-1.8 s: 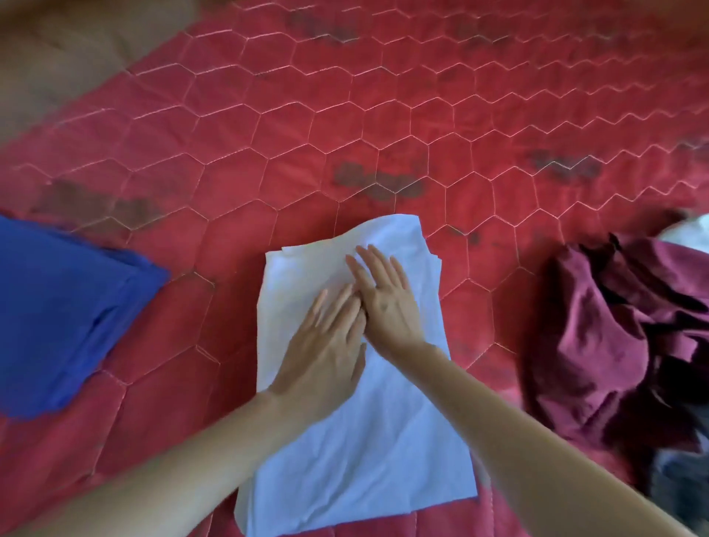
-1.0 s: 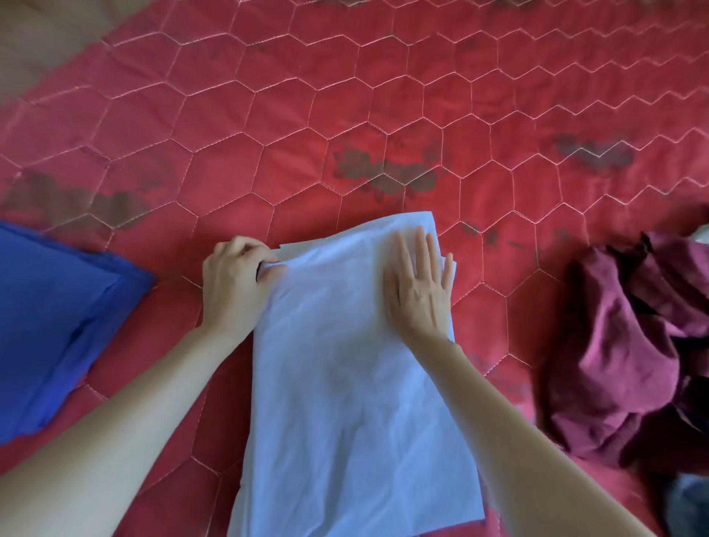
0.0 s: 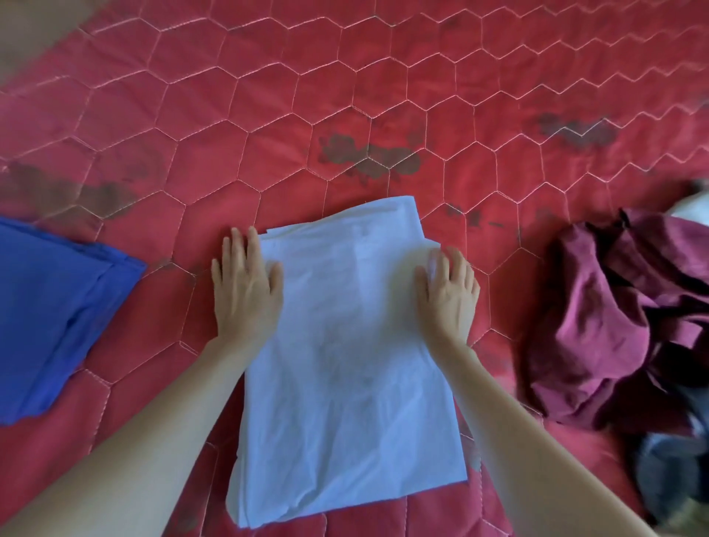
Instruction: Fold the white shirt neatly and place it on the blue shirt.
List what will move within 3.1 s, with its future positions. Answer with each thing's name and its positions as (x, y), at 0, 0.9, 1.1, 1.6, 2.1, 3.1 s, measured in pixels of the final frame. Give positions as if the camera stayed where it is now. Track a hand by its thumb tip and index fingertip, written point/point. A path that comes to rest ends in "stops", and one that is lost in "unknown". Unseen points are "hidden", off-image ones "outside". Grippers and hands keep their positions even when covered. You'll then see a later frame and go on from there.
white shirt: (349, 354) (355, 357) (353, 359) (357, 360) (357, 360) (351, 376)
left hand: (274, 263)/(245, 229) (299, 258)/(284, 262) (293, 260)/(280, 266) (327, 305)/(322, 270) (333, 406)/(332, 356) (265, 501)/(252, 492)
right hand: (421, 271)/(435, 254) (437, 265)/(437, 270) (431, 270)/(441, 268) (356, 283)/(360, 247) (350, 383)/(359, 342) (300, 517)/(308, 454)

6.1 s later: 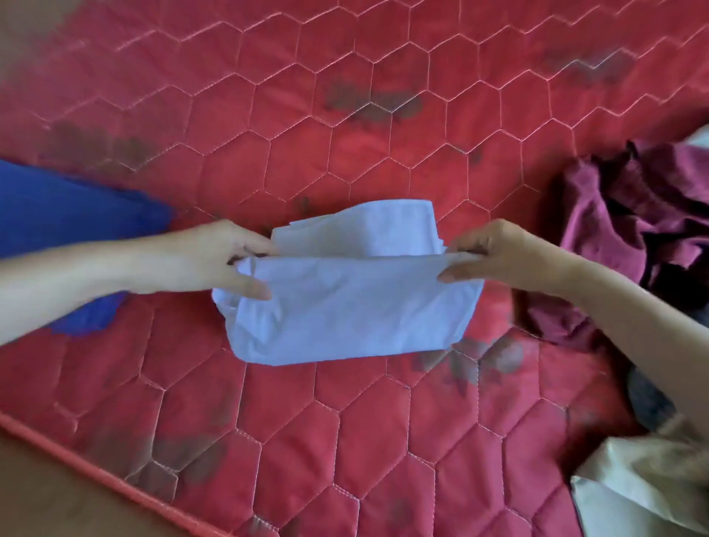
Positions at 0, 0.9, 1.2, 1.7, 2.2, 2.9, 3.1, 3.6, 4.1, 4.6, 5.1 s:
white shirt: (352, 290) (345, 260) (345, 260) (348, 264) (347, 299) (315, 407) (266, 385) outside outside (8, 243) outside
left hand: (274, 303)/(283, 289) (344, 253)/(336, 218) (316, 246)/(311, 217) (292, 242)/(257, 213) (284, 272)/(261, 241) (240, 382)/(230, 349) (175, 356)/(168, 316) outside outside outside outside
right hand: (440, 284)/(444, 280) (340, 214)/(343, 197) (371, 227)/(380, 198) (406, 251)/(435, 238) (408, 282)/(442, 251) (387, 387)/(394, 353) (350, 366)/(363, 329) (120, 205)/(120, 151) (81, 247)/(93, 213) (65, 246)/(120, 229) (8, 233)/(37, 204)

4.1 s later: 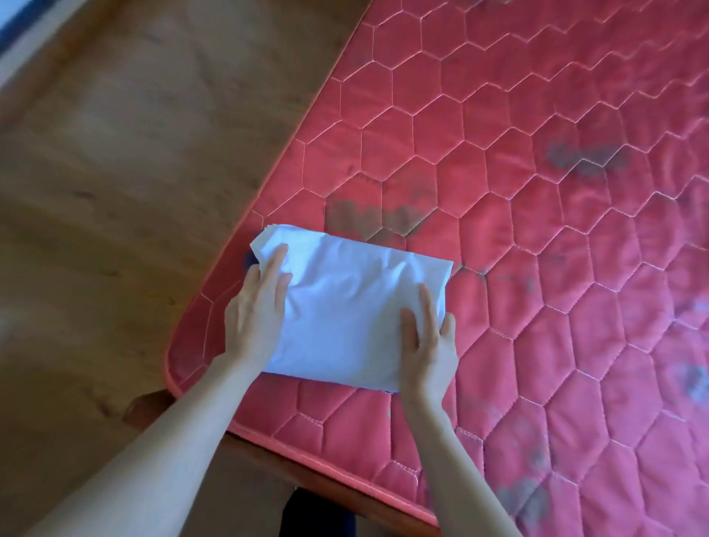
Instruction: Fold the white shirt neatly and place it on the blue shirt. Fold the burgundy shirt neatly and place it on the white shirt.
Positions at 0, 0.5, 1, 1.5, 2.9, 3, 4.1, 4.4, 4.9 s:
white shirt: (349, 310) (346, 314) (348, 283) (345, 309) (355, 296) stops
left hand: (287, 277)/(281, 246) (298, 282)/(288, 249) (280, 251)/(274, 213) (289, 280)/(283, 248) (346, 292)/(351, 256) (348, 291)/(354, 254) (591, 312)/(590, 281) (690, 373)/(694, 340) outside
right hand: (409, 313)/(424, 283) (396, 313)/(436, 294) (424, 314)/(462, 289) (399, 314)/(431, 288) (362, 284)/(367, 254) (362, 282)/(367, 253) (641, 339)/(641, 325) outside outside

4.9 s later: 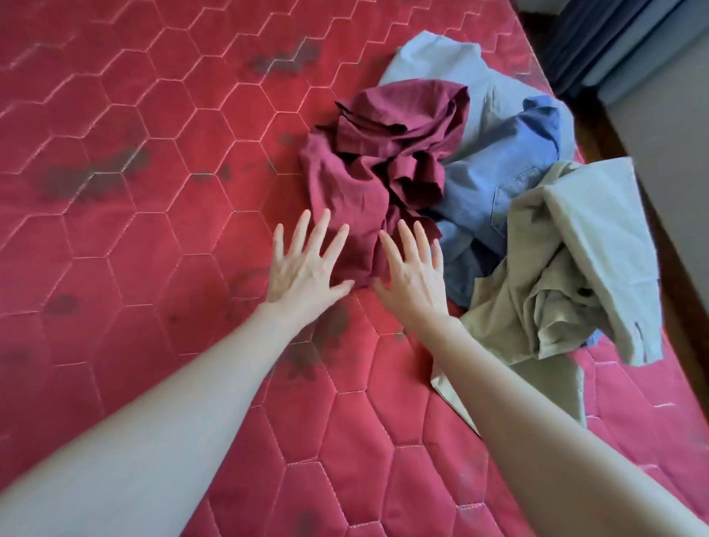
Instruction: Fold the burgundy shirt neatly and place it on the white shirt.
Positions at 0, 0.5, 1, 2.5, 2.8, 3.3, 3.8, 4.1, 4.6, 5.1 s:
burgundy button-up shirt: (382, 172) (378, 174) (242, 250) hidden hidden hidden hidden hidden hidden hidden
left hand: (352, 280)/(343, 222) (308, 272)/(323, 266) unknown
right hand: (380, 279)/(385, 233) (405, 272)/(396, 268) outside unknown

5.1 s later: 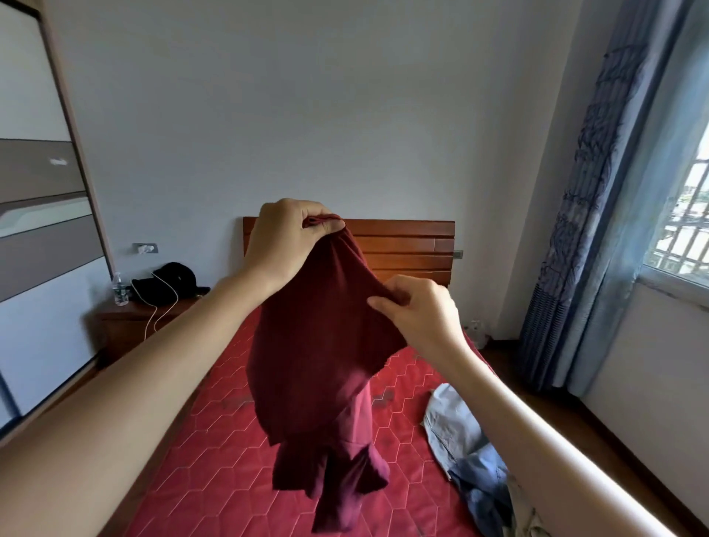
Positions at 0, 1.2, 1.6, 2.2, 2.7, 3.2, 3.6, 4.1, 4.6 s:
burgundy button-up shirt: (323, 360) (350, 388) (375, 385) (361, 356) (378, 355) (418, 356) (430, 349) (413, 353) (374, 344)
left hand: (342, 219)/(337, 214) (338, 322)/(330, 329) (355, 266)/(353, 272) (357, 175)/(358, 187) (296, 252)/(300, 261) (425, 326)/(402, 263) (441, 302)/(413, 308) (415, 277)/(400, 286) (400, 218)/(370, 232)
right hand: (367, 298)/(376, 297) (401, 202)/(399, 199) (435, 265)/(438, 263) (388, 326)/(395, 330) (421, 235)/(412, 229) (423, 199)/(410, 193) (441, 202)/(430, 197) (464, 219)/(452, 209) (381, 346)/(404, 268)

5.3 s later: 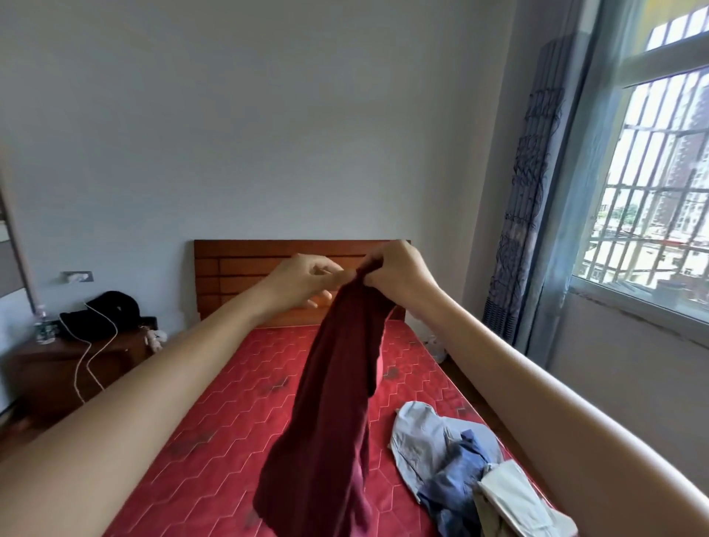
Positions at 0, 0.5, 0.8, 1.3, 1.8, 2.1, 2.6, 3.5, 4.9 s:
burgundy button-up shirt: (327, 404) (319, 434) (319, 434) (301, 444) (271, 440) (250, 441) (233, 434) (299, 433) outside
left hand: (363, 273)/(352, 279) (328, 306)/(329, 325) (322, 302)/(335, 314) (310, 311)/(319, 304) (268, 288)/(278, 298) (242, 287)/(253, 296) (172, 291)/(174, 314) (230, 326)/(249, 330) (275, 536)/(258, 513)
right hand: (366, 278)/(353, 273) (354, 306)/(348, 293) (359, 317)/(357, 308) (307, 310)/(299, 301) (320, 352)/(312, 316) (307, 390)/(287, 357) (292, 328)/(287, 324) (333, 312)/(329, 314) (306, 507)/(309, 489)

